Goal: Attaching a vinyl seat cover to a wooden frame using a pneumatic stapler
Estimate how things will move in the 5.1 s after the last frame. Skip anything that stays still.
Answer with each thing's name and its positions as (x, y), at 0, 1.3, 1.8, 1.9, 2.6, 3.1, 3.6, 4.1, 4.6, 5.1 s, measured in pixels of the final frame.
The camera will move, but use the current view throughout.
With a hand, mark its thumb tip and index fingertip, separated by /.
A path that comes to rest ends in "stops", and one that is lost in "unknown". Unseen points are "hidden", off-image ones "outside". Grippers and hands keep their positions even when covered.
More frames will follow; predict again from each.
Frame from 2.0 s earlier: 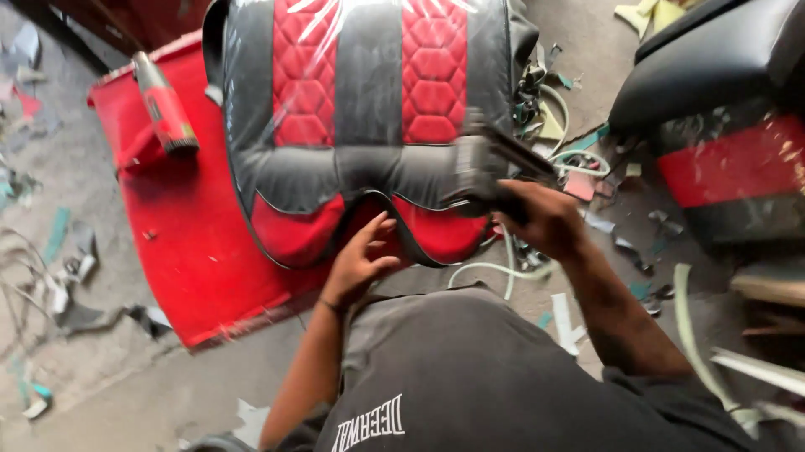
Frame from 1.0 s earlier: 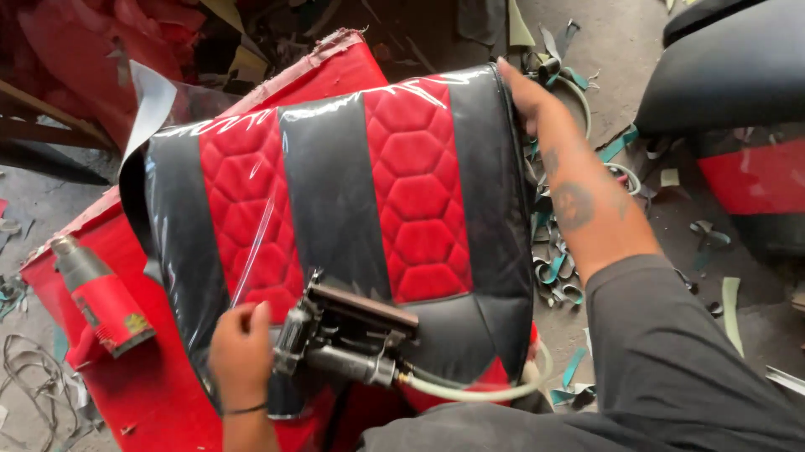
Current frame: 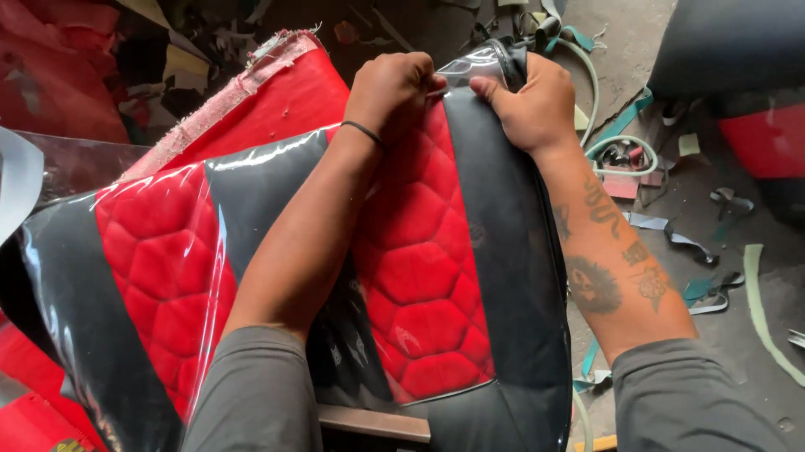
red and black vinyl-covered seat: (314, 282) (301, 289) (301, 285) (311, 285) (306, 285) (300, 289) (291, 295) (296, 288) (293, 293) (301, 291)
left hand: (442, 79)/(416, 90) (410, 83)/(396, 93) (429, 93)/(411, 88) (440, 75)/(419, 90) (426, 62)/(397, 65) (437, 46)/(397, 83) outside/(424, 66) (462, 27)/(444, 43) outside/(356, 30) (472, 62)/(446, 81)
right hand: (474, 82)/(503, 86) (418, 47)/(446, 58) (425, 41)/(450, 53) (430, 38)/(445, 52) (443, 36)/(473, 61) (439, 45)/(450, 60) (382, 94)/(394, 86) (433, 47)/(437, 52) (456, 28)/(447, 57) (467, 17)/(446, 57)

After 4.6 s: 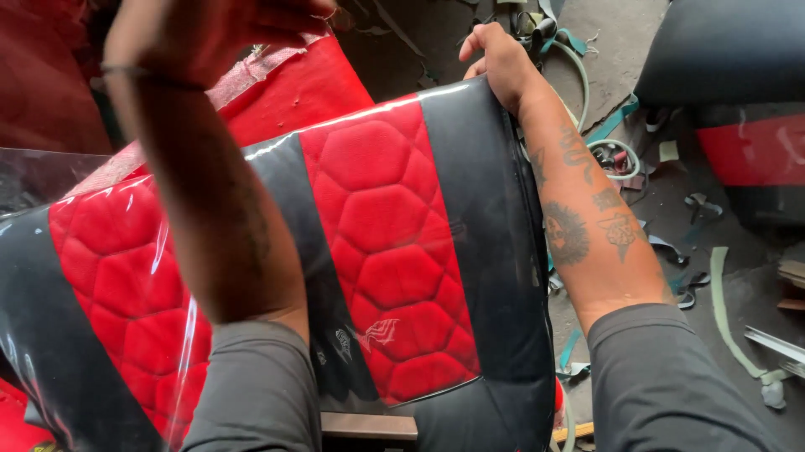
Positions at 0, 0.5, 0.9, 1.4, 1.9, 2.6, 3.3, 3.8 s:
pneumatic stapler: (367, 433) (367, 433) (367, 433) (376, 426) (429, 438) (653, 115) (466, 142) (466, 153)
red and black vinyl-covered seat: (289, 295) (296, 294) (295, 287) (291, 274) (280, 288) (346, 298) (377, 157) (371, 146)
left hand: outside/(381, 29) (493, 69)/(460, 84) (454, 62)/(471, 92) (461, 86)/(464, 85) (457, 86)/(460, 86) (487, 128)/(497, 86) (498, 133)/(483, 60) (498, 129)/(478, 66)
right hand: (482, 33)/(468, 61) (486, 20)/(460, 59) (414, 445)/(410, 439) outside outside (650, 152)/(640, 145) (478, 138)/(458, 148) (473, 166)/(458, 174)

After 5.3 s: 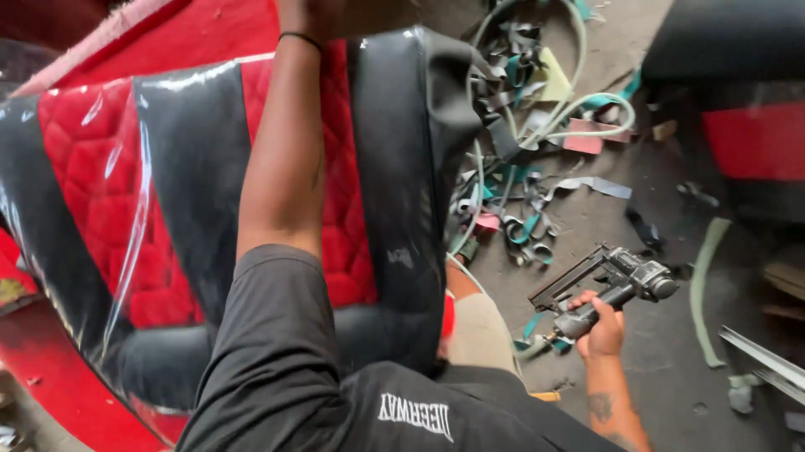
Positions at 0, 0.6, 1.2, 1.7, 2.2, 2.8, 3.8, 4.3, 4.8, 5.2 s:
pneumatic stapler: (606, 284) outside (17, 436) (48, 406) (48, 406) hidden hidden hidden hidden hidden
red and black vinyl-covered seat: (220, 226) (160, 403) (236, 271) (270, 225) (311, 189) (269, 210) (257, 243) (260, 206) (257, 222) (268, 244)
left hand: (398, 37)/(408, 39) outside/(327, 446) (87, 448)/(62, 444) (104, 336)/(118, 330) (211, 372)/(234, 368) (397, 398)/(421, 372) (354, 416)/(373, 382) (340, 415)/(357, 401) (245, 437)/(259, 429) (245, 447)/(272, 451)
right hand: (590, 296)/(586, 295) outside/(367, 451) (381, 395)/(386, 362) (441, 270)/(440, 261) (506, 93)/(531, 106) (245, 56)/(218, 5) (289, 20)/outside outside (98, 111)/(72, 61) (88, 175)/(65, 127)

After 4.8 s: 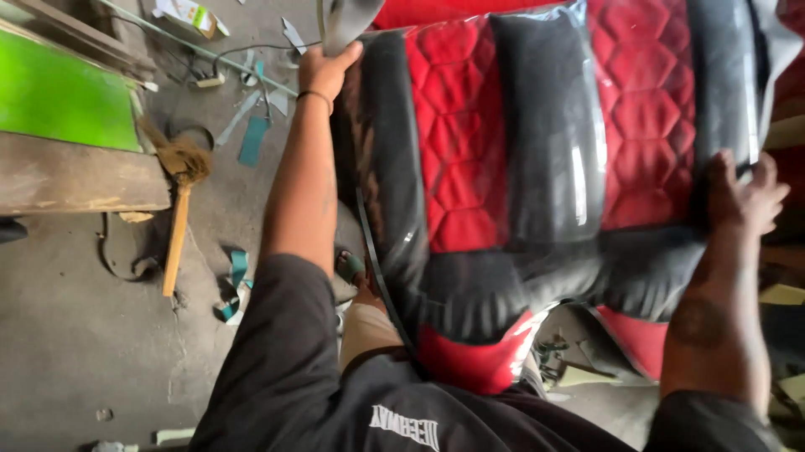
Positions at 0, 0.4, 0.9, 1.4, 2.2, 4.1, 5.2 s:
red and black vinyl-covered seat: (547, 176) (521, 167) (522, 171) (552, 174) (499, 137) (533, 123) (480, 95)
left hand: (359, 46)/(345, 50) (326, 15)/(294, 29) (295, 37)/(297, 53) (332, 42)/(333, 31) (288, 23)/(314, 29) (289, 54)/(297, 62) (299, 13)/(304, 21)
right hand: (723, 152)/(760, 155) (689, 104)/(730, 113) (691, 116)/(728, 117) (726, 129)/(705, 152) (303, 42)/(319, 33) unknown

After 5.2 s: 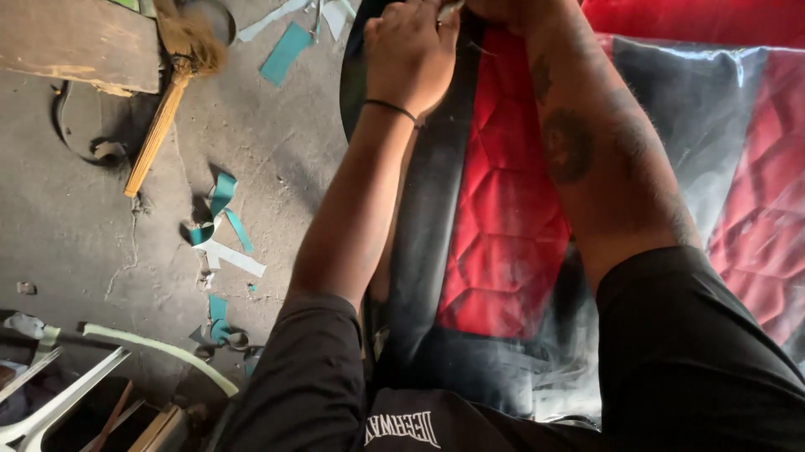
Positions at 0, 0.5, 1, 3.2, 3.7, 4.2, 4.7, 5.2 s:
pneumatic stapler: hidden hidden hidden hidden outside outside (390, 40) (405, 62)
red and black vinyl-covered seat: (642, 245) (641, 227) (654, 218) (708, 111) outside outside outside outside
left hand: (449, 12)/(444, 16) (417, 14)/(411, 31) (383, 1)/(387, 10) unknown

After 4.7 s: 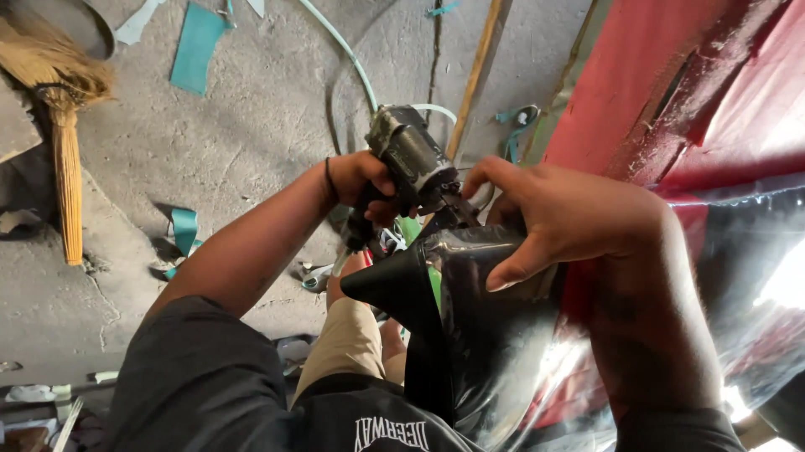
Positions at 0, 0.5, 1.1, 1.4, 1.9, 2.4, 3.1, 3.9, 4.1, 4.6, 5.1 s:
pneumatic stapler: (411, 169) (430, 185) (235, 219) (146, 359) (196, 276) outside outside stops
red and black vinyl-covered seat: (692, 326) (689, 329) (696, 343) (642, 354) (586, 254) (586, 254) (598, 248) (793, 428) outside (793, 418) (753, 379)
left hand: (386, 191)/(412, 216) (402, 199)/(415, 229) (246, 227)/(243, 235) (171, 345)/(170, 364) (226, 303)/(216, 259) outside outside/(769, 134) outside unknown
right hand: (493, 291)/(469, 202) (567, 93)/(582, 13) (495, 247)/(460, 196) (523, 331)/(558, 295) outside outside/(474, 437) outside outside outside outside (615, 379)/(688, 362)

